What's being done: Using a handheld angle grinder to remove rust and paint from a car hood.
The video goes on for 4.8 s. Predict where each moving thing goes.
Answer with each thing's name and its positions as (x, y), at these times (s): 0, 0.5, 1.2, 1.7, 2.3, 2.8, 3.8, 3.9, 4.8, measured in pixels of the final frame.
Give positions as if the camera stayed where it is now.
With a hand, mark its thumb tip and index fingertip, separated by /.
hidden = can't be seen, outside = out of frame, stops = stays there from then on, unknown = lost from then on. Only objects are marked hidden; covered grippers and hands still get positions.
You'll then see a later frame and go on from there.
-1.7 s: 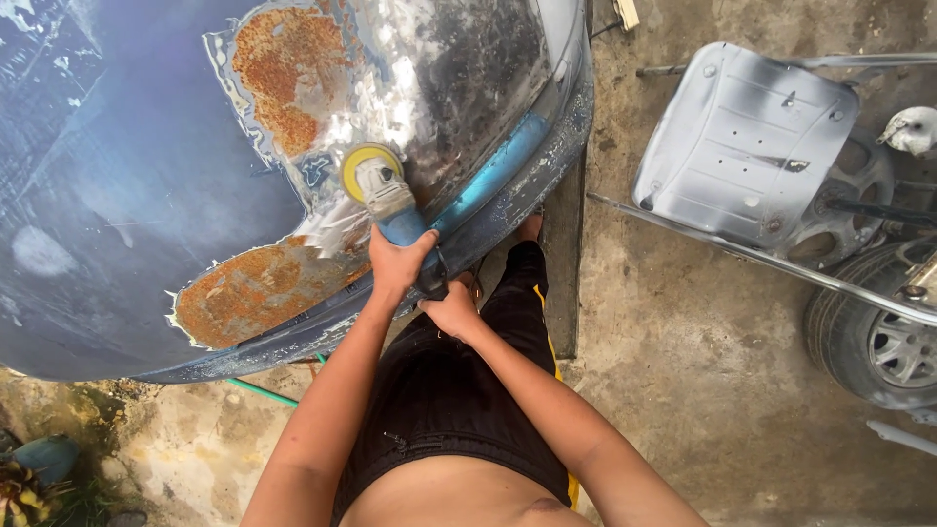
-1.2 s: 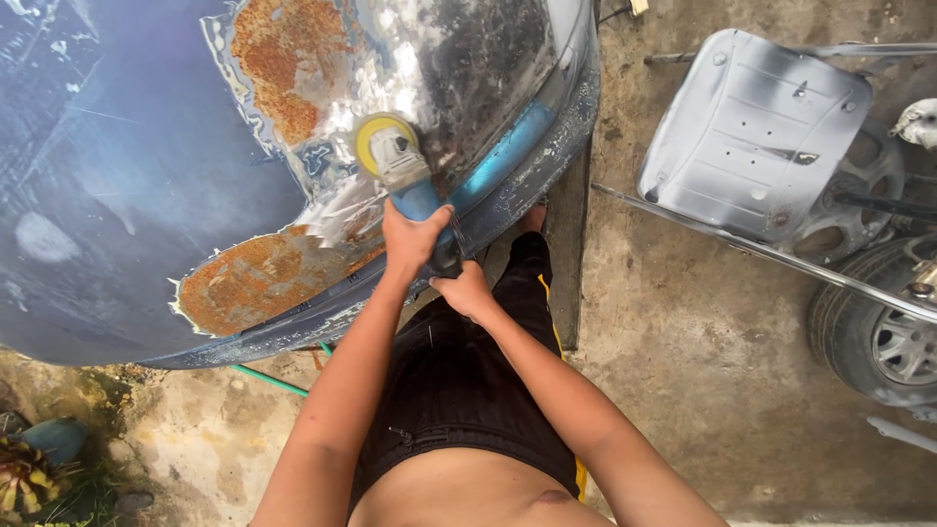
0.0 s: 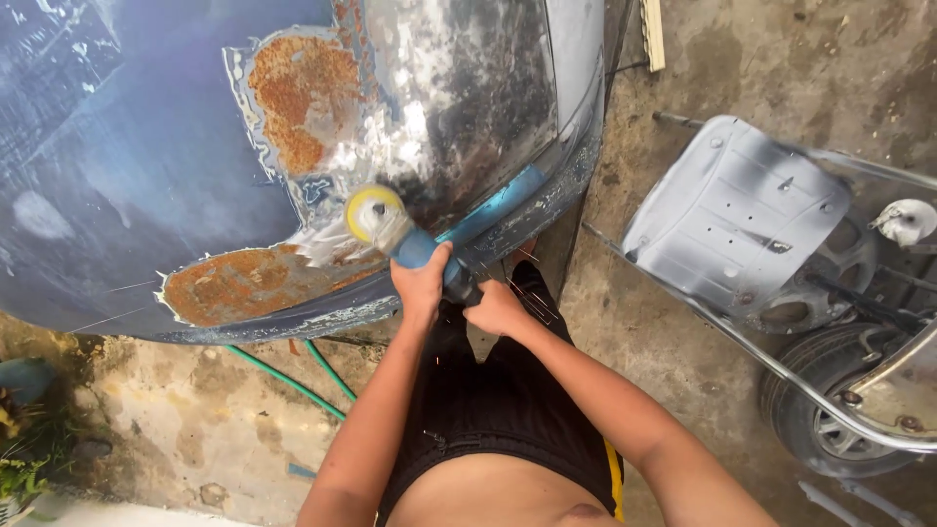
blue angle grinder with yellow disc: (408, 244) (421, 233) (425, 228) (431, 242) (427, 232) (430, 212) stops
left hand: (460, 240)/(417, 245) (469, 223)/(427, 232) (469, 214)/(428, 231) (475, 221)/(439, 239) (468, 212)/(435, 233) (477, 196)/(441, 215) (480, 194)/(444, 212) (483, 192)/(445, 207) (483, 199)/(445, 215)
right hand: (469, 308)/(472, 314) (491, 294)/(489, 299) (499, 290)/(498, 290) (512, 291)/(512, 293) (508, 282)/(509, 284) (509, 276)/(511, 276) stops

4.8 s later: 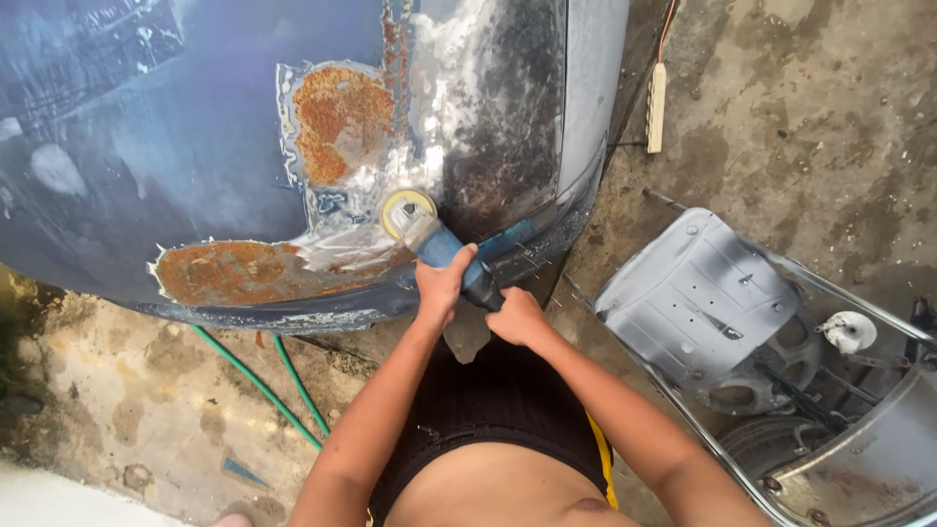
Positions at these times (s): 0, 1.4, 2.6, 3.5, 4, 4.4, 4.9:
blue angle grinder with yellow disc: (436, 244) (417, 255) (449, 275) (416, 225) (394, 280) (376, 290) (360, 272)
left hand: (481, 245)/(443, 250) (447, 276)/(425, 259) (477, 296)/(447, 280) (462, 235)/(417, 230) (438, 271)/(411, 275) (418, 291)/(401, 287) (370, 299)/(367, 285)
right hand: (492, 316)/(494, 315) (435, 338)/(445, 336) (468, 351)/(475, 351) (450, 308)/(456, 306) (439, 341)/(463, 334) (421, 339)/(442, 355) (398, 331)/(412, 359)

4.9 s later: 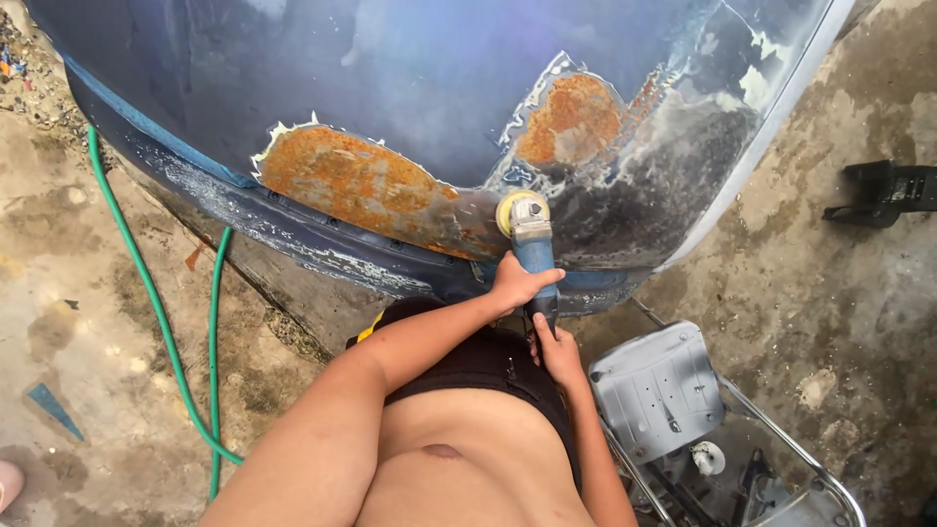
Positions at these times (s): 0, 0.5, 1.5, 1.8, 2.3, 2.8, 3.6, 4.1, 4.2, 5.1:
blue angle grinder with yellow disc: (533, 249) (539, 237) (537, 227) (538, 235) (553, 227) (551, 238) (545, 228) (542, 222) (542, 213) (539, 211)
left hand: (561, 275)/(524, 262) (565, 261)/(525, 250) (574, 251)/(535, 246) (575, 254)/(540, 249) (584, 247)/(544, 242) (590, 259)/(549, 252) (579, 243)/(540, 240) (581, 238)/(542, 237) (576, 228)/(536, 229) (577, 226)/(538, 225)
right hand: (537, 314)/(533, 344) (543, 300)/(534, 330) (556, 295)/(559, 331) (557, 297)/(562, 334) (562, 288)/(561, 323) (565, 300)/(566, 338) (558, 288)/(560, 327) (557, 284)/(558, 324) (553, 277)/(555, 317) (551, 275)/(555, 315)

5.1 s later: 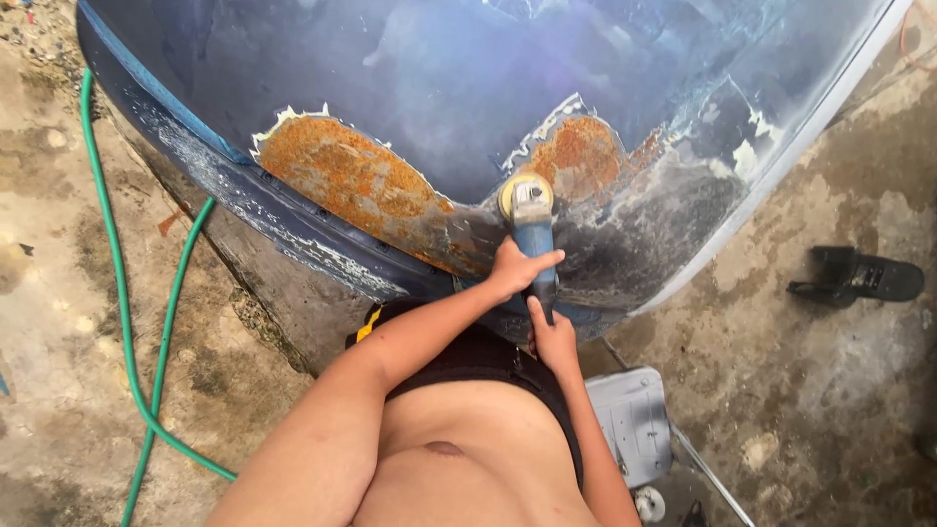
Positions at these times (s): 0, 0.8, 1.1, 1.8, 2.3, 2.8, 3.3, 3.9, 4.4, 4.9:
blue angle grinder with yellow disc: (533, 234) (524, 241) (523, 242) (532, 233) (531, 242) (528, 239) (551, 241) (538, 243) (529, 253) (549, 243)
left hand: (567, 256)/(528, 247) (558, 262)/(521, 255) (557, 262)/(519, 256) (563, 252)/(522, 248) (563, 262)/(523, 257) (560, 262)/(518, 256) (578, 262)/(536, 253) (569, 263)/(522, 254) (564, 278)/(525, 266) (582, 267)/(543, 253)
right hand: (532, 298)/(529, 338) (525, 308)/(528, 347) (523, 307)/(524, 347) (531, 291)/(522, 338) (532, 304)/(528, 348) (531, 303)/(530, 348) (545, 300)/(533, 344) (536, 305)/(530, 343) (531, 318)/(527, 351) (524, 311)/(545, 303)

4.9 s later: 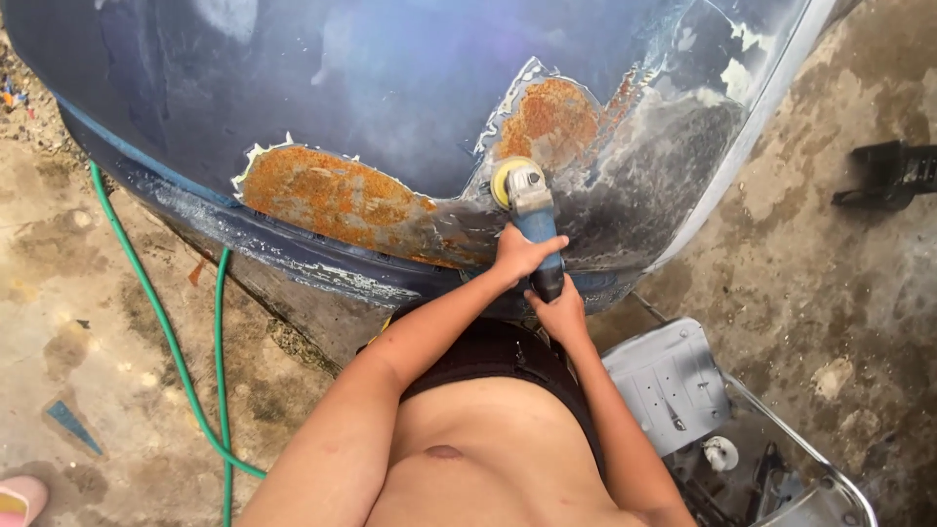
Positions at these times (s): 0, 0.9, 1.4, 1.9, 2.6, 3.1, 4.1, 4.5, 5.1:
blue angle grinder with yellow disc: (536, 220) (527, 250) (515, 243) (525, 203) (518, 238) (519, 248) (538, 273) (528, 235) (516, 233)
left hand: (570, 239)/(531, 232) (558, 273)/(518, 267) (534, 306)/(529, 279) (544, 263)/(543, 237) (530, 302)/(533, 275) (540, 308)/(538, 282) (566, 328)/(555, 301) (556, 291)/(546, 264) (531, 292)/(528, 264)
right hand: (526, 293)/(547, 280) (513, 317)/(522, 321) (505, 318)/(516, 316) (519, 284)/(525, 282) (504, 313)/(512, 310) (509, 322)/(519, 322) (546, 343)/(551, 341) (537, 307)/(542, 302) (510, 308)/(515, 302)

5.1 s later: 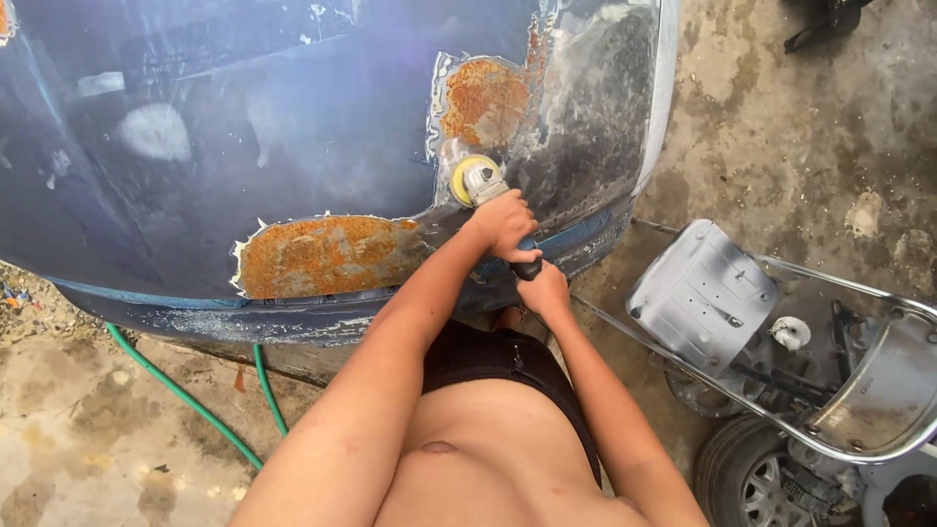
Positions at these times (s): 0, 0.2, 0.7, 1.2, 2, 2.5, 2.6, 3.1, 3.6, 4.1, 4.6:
blue angle grinder with yellow disc: (499, 212) (512, 234) (507, 221) (497, 229) (502, 225) (517, 226) (507, 226) (511, 233) (509, 233) (496, 227) (520, 217)
left hand: (536, 259)/(522, 235) (552, 281)/(534, 257) (548, 266)/(531, 242) (544, 268)/(525, 244) (550, 262)/(531, 238) (563, 265)/(545, 239) (553, 263)/(535, 238) (559, 270)/(540, 246) (556, 270)/(538, 245) (543, 262)/(523, 239) (566, 258)/(548, 232)
right hand: (524, 282)/(528, 275) (540, 301)/(542, 295) (536, 290)/(542, 283) (537, 289)/(541, 282) (544, 283)/(547, 274) (557, 285)/(560, 278) (549, 283)/(551, 274) (553, 290)/(555, 282) (550, 290)/(552, 282) (539, 281)/(542, 275) (559, 279)/(562, 271)

